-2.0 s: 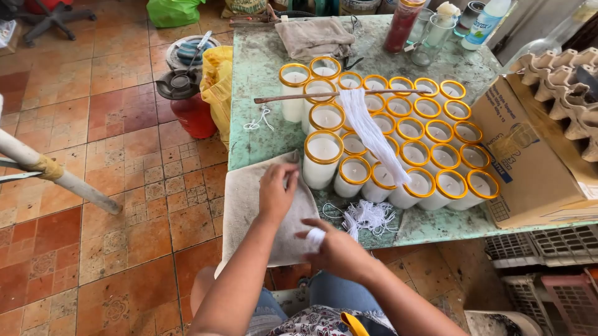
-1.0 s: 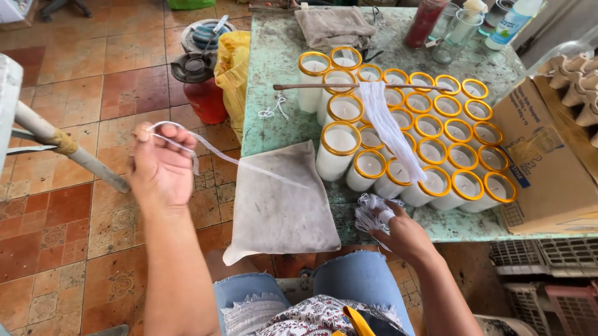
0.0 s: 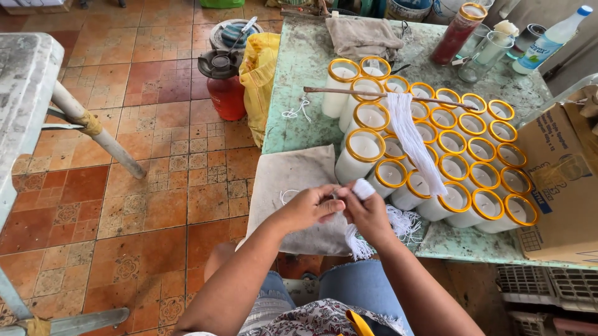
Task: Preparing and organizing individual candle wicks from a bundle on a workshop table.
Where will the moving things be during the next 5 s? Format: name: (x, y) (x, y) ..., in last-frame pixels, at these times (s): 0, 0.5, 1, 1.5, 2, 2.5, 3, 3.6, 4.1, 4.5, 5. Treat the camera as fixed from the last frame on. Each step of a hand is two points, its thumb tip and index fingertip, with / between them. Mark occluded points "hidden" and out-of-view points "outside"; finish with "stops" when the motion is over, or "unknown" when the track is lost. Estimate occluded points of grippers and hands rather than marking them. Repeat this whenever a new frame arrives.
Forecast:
looped bundle of white wicks: (361, 194) (378, 239) (376, 239) (371, 238) (431, 167) (348, 179) (334, 205) (357, 183) (365, 183) (352, 191) (354, 206)
single white wick: (290, 193) (318, 207) (319, 208) (326, 203) (329, 159) (330, 174) (327, 188) (330, 176) (331, 177) (335, 177) (347, 193)
left hand: (344, 203)/(347, 195) (264, 183)/(265, 182) (269, 193)/(267, 193) (296, 190)/(294, 191) (264, 162)/(262, 160) (332, 176)/(334, 166) (334, 192)/(337, 190) (322, 178)/(326, 175) (333, 176)/(330, 177) (336, 177)/(335, 176) (349, 184)/(350, 187)
right hand: (344, 191)/(339, 194) (386, 213)/(382, 212) (382, 210)/(379, 208) (372, 212)/(368, 214) (404, 159)/(407, 159) (332, 178)/(330, 175) (326, 188)/(322, 192) (336, 182)/(331, 180) (337, 175)/(339, 173) (363, 167)/(351, 175) (330, 220)/(330, 177)

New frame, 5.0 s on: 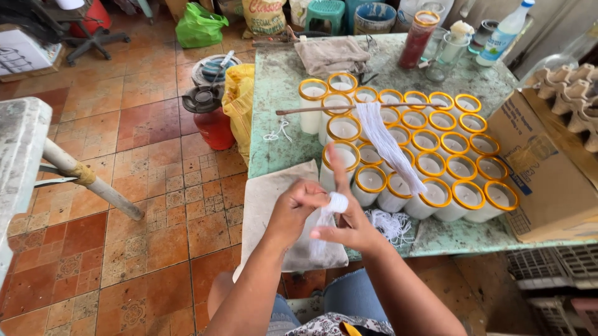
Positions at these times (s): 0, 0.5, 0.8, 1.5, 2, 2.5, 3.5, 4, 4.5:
looped bundle of white wicks: (327, 217) (427, 217) (391, 227) (366, 213) (363, 236) (369, 238) (358, 230) (365, 237) (325, 198)
single white wick: hidden hidden (365, 218) (211, 178) (320, 204) (323, 208) (303, 212) (309, 208) (292, 212)
left hand: (326, 196)/(328, 199) (362, 215)/(361, 215) (364, 221)/(360, 221) (274, 193)/(275, 187) (290, 195)/(289, 190) (290, 200)/(290, 199) (267, 192)/(267, 193) (270, 196)/(266, 197) (276, 171)/(286, 163)
right hand: (307, 233)/(300, 193) (461, 189)/(447, 162) (375, 240)/(370, 231) (338, 231)/(339, 210) (352, 215)/(350, 216) (364, 213)/(361, 216) (342, 236)/(342, 233) (355, 221)/(354, 226) (307, 201)/(306, 196)

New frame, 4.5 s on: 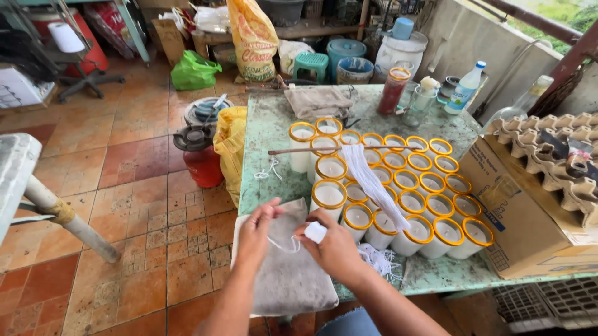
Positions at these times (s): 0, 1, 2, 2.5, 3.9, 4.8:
looped bundle of white wicks: (316, 233) (300, 266) (310, 231) (306, 237) (382, 262) (364, 255)
single white wick: (283, 247) (303, 241) (286, 216) (293, 216) hidden hidden
single white wick: hidden hidden hidden hidden (345, 252) (288, 245)
left hand: (269, 207)/(278, 200) (301, 242)/(303, 237) (285, 215)/(284, 217) (290, 217)/(291, 214) (341, 252)/(338, 249) (281, 229)/(283, 229)
right hand: (299, 237)/(297, 231) (287, 234)/(283, 233) (289, 217)/(291, 213) (313, 201)/(310, 216) (368, 265)/(363, 250) (342, 261)/(338, 243)

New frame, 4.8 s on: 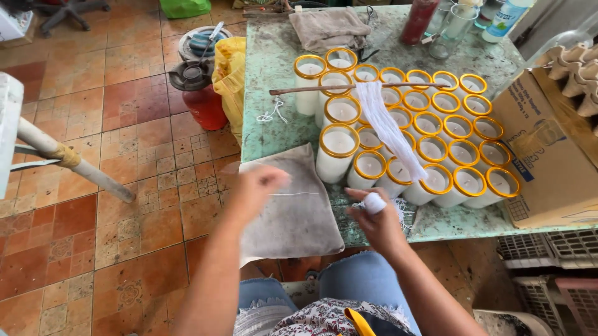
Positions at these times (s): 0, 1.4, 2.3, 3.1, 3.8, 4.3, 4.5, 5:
looped bundle of white wicks: (373, 203) (344, 211) (366, 224) (356, 219) (294, 169) (319, 168) (295, 206) (304, 192)
single white wick: (292, 194) (314, 187) (315, 198) (301, 195) (269, 198) (278, 172) (298, 192) (277, 170)
left hand: (284, 178)/(286, 178) (303, 191)/(307, 193) (273, 204)/(272, 205) (259, 193)/(255, 193) (271, 168)/(280, 154) (274, 176)/(276, 174) (295, 193)/(299, 189) (273, 171)/(272, 166)
right hand: (349, 209)/(346, 191) (334, 184)/(331, 187) (375, 195)/(373, 196) (351, 192)/(348, 196) (278, 170)/(277, 169) (292, 163)/(292, 173) (280, 189)/(280, 191) (284, 172)/(285, 171)

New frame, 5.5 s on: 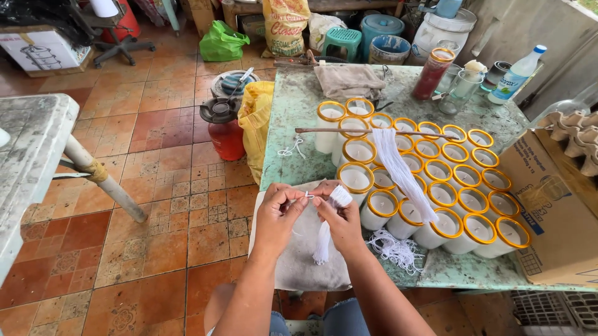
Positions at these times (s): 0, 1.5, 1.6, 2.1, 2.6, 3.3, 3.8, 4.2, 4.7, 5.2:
looped bundle of white wicks: (328, 222) (393, 219) (426, 232) (426, 257) (405, 255) (374, 234) (369, 256) (381, 267) (372, 266) (404, 224)
single white wick: (308, 196) (366, 210) (368, 227) hidden hidden hidden hidden hidden hidden hidden
single white wick: hidden hidden hidden hidden (384, 251) (225, 198) (324, 218) (323, 236) (314, 223) (326, 202)
left hand: (306, 198)/(306, 198) (347, 217)/(349, 210) (359, 229)/(361, 223) (374, 260)/(376, 251) (385, 257)/(381, 255) (293, 202)/(299, 197) (295, 210)/(295, 205) (286, 221)/(287, 220) (283, 205)/(284, 205) (276, 197)/(275, 196)
right hand: (313, 196)/(311, 194) (423, 191)/(416, 171) (482, 203)/(502, 174) (406, 258)/(410, 238) (392, 256)/(390, 247) (343, 249)/(344, 223) (359, 231)/(354, 235) (375, 239)/(372, 240) (359, 247)/(357, 248) (382, 210)/(383, 210)

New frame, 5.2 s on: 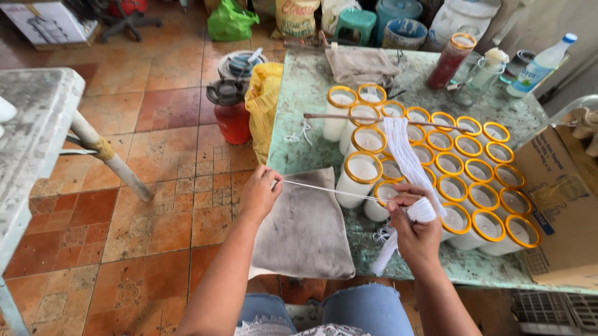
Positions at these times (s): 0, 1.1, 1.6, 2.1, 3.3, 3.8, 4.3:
looped bundle of white wicks: (411, 218) (326, 223) (335, 220) (342, 217) (399, 224) (438, 253) (414, 245)
single white wick: (332, 191) (314, 206) (314, 199) (319, 202) (373, 218) hidden hidden
left hand: (281, 184)/(280, 182) (322, 211)/(321, 207) (311, 202)/(310, 196) (318, 205)/(317, 204) (356, 224)/(358, 217) (388, 256)/(381, 250) (264, 146)/(260, 150)
right hand: (390, 203)/(391, 203) (318, 204)/(315, 210) (319, 203)/(317, 204) (324, 206)/(325, 202) (416, 204)/(409, 193) (414, 255)/(410, 237) (399, 245)/(407, 237)

